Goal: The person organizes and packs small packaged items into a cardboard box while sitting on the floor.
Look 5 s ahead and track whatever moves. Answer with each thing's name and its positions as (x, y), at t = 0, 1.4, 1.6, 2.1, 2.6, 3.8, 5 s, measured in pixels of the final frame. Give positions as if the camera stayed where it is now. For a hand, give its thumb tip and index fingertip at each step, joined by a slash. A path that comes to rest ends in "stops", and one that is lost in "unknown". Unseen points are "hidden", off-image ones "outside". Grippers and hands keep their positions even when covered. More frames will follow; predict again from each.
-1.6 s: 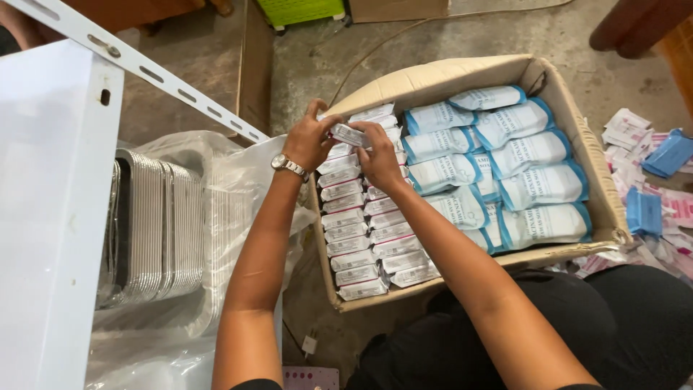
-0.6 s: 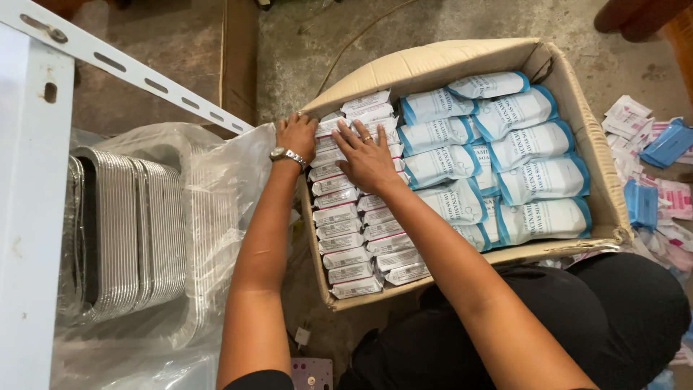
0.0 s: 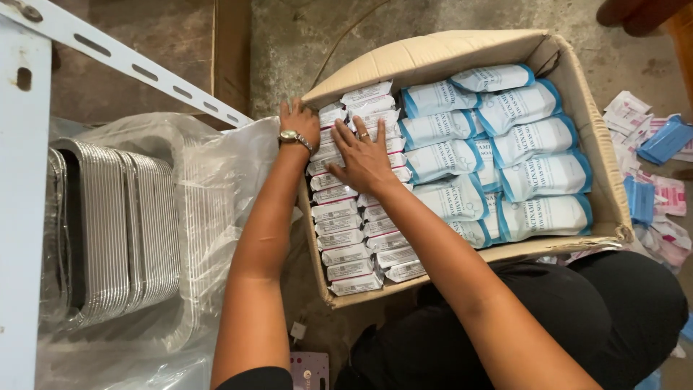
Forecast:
left hand: (314, 124)/(313, 119) (343, 174)/(339, 156) (342, 170)/(340, 152) (343, 176)/(342, 155) (346, 175)/(341, 157) (344, 169)/(338, 150) (348, 180)/(325, 146)
right hand: (329, 166)/(335, 128) (484, 267)/(486, 268) (481, 266)/(485, 273) (493, 270)/(499, 272) (550, 313)/(552, 313) (607, 287)/(607, 297) (394, 160)/(387, 141)

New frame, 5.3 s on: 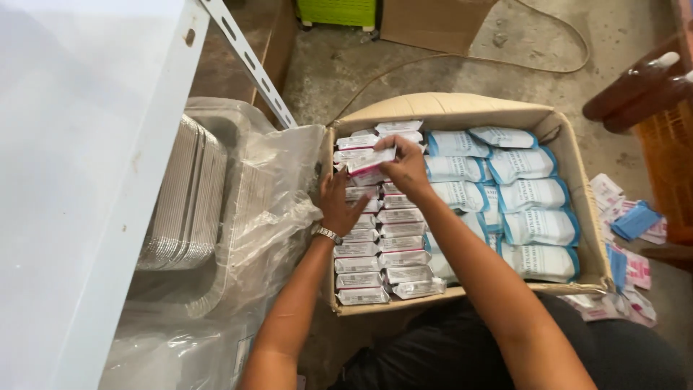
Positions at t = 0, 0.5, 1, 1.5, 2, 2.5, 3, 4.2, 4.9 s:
white and pink soap packet: (370, 161) (384, 131) (363, 116) (352, 116) (355, 119) (354, 119) (352, 121) (360, 115) (360, 115)
left hand: (370, 195)/(348, 165) (366, 140)/(352, 116) (378, 162)/(361, 133) (379, 161)/(361, 134) (380, 161)/(362, 134) (378, 159)/(363, 134) (375, 155)/(362, 136) (389, 166)/(372, 136) (397, 196)/(372, 164)
right hand: (382, 166)/(378, 151) (386, 140)/(394, 122) (376, 126)/(373, 103) (371, 120)/(354, 102) (373, 122)/(356, 106) (370, 125)/(354, 106) (366, 129)/(352, 112) (380, 157)/(367, 134) (505, 239)/(501, 215)

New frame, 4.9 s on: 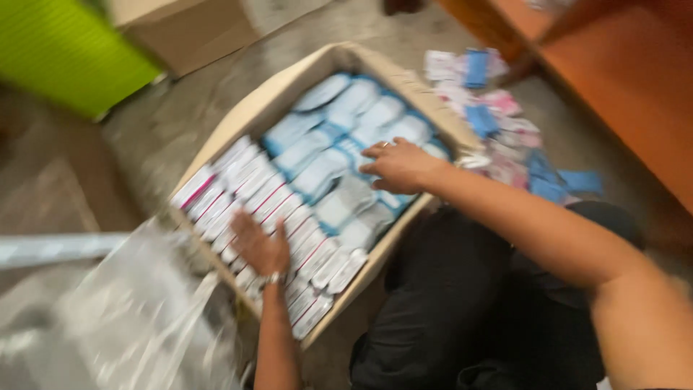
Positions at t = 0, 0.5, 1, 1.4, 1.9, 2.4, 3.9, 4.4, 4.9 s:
stack of blue soap packets: hidden hidden hidden hidden hidden hidden (482, 93) (489, 89) (479, 79)
blue soap packet: hidden (554, 203) (554, 203) (554, 203) (564, 205) (565, 169) hidden hidden hidden
left hand: (282, 219)/(241, 210) (427, 171)/(412, 133) (577, 181)/(577, 159) (534, 206)/(525, 202) (477, 233)/(464, 224) (508, 184)/(486, 169) (478, 72)/(477, 76) (479, 67)/(481, 73) (445, 59)/(459, 59)
right hand: (379, 190)/(363, 172) (587, 201)/(577, 180) (575, 259)/(571, 254) (546, 232)/(556, 227) (534, 226)/(551, 223) (551, 191)/(554, 200) (471, 120)/(470, 114) unknown

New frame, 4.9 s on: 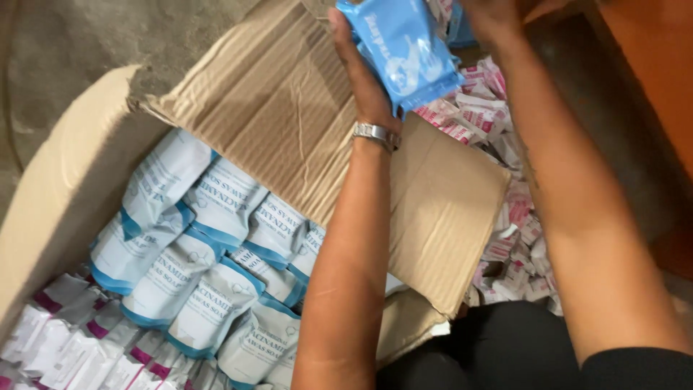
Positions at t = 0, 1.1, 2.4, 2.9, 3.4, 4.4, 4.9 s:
stack of blue soap packets: (405, 49) (417, 45) (547, 223) (484, 202) (271, 311) outside outside
blue soap packet: hidden hidden (562, 265) (543, 278) (570, 247) hidden hidden
left hand: (331, 27)/(368, 1) (345, 28)/(381, 4) (524, 170)/(551, 198) (431, 177)/(480, 166) (220, 316)/(267, 284) outside outside
right hand: (454, 2)/outside (403, 74)/outside (547, 276)/(569, 255) (527, 279)/(561, 257) (570, 234)/(584, 239) outside outside/(176, 311)

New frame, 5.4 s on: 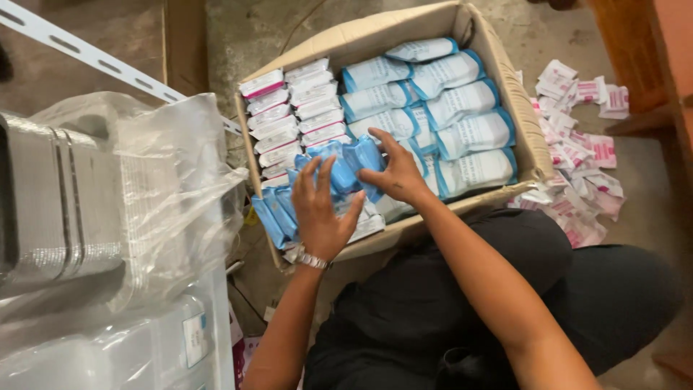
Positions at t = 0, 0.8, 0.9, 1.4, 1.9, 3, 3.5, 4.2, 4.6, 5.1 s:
blue soap packet: (369, 157) (394, 195) (392, 189) (377, 201) (377, 208) hidden hidden hidden hidden hidden
blue soap packet: hidden (340, 160) (340, 160) (340, 160) (340, 160) (340, 160) (338, 167) (348, 158) (383, 150) (389, 177)
left hand: (362, 194)/(330, 156) (388, 204)/(389, 184) (388, 204)/(387, 177) (379, 219)/(376, 211) (376, 224)/(381, 212) (395, 227)/(389, 213) (393, 226)/(390, 210) (386, 216)/(387, 207) stops
right hand: (361, 174)/(372, 129) (403, 205)/(394, 188) (399, 198)/(394, 181) (374, 201)/(383, 195) (375, 199)/(387, 213) (340, 178)/(352, 134) (339, 176)/(344, 155) (355, 167)/(359, 152) (387, 156)/(402, 151) (389, 180)/(408, 171)

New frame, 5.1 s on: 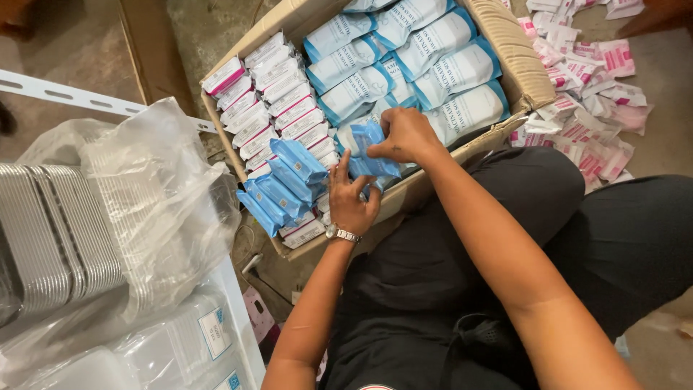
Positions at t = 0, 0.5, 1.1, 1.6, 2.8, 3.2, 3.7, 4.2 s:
blue soap packet: (371, 149) (373, 165) (373, 172) (374, 174) hidden hidden hidden hidden
blue soap packet: (300, 160) (300, 160) (300, 160) (300, 160) (305, 159) (310, 151) (325, 135) (389, 126)
left hand: (373, 186)/(373, 178) (373, 187)/(368, 178) (376, 192)/(361, 152) (387, 183)/(364, 150) (399, 175)/(374, 146) (397, 175)/(373, 150) (400, 175)/(378, 152) (396, 176)/(375, 146)
right hand: (372, 152)/(390, 138) (370, 171)/(384, 154) (370, 175)/(382, 159) (370, 156)/(371, 148) (304, 167)/(310, 149) (305, 163)/(308, 133) (330, 130)/(329, 116) (386, 127)/(396, 109)

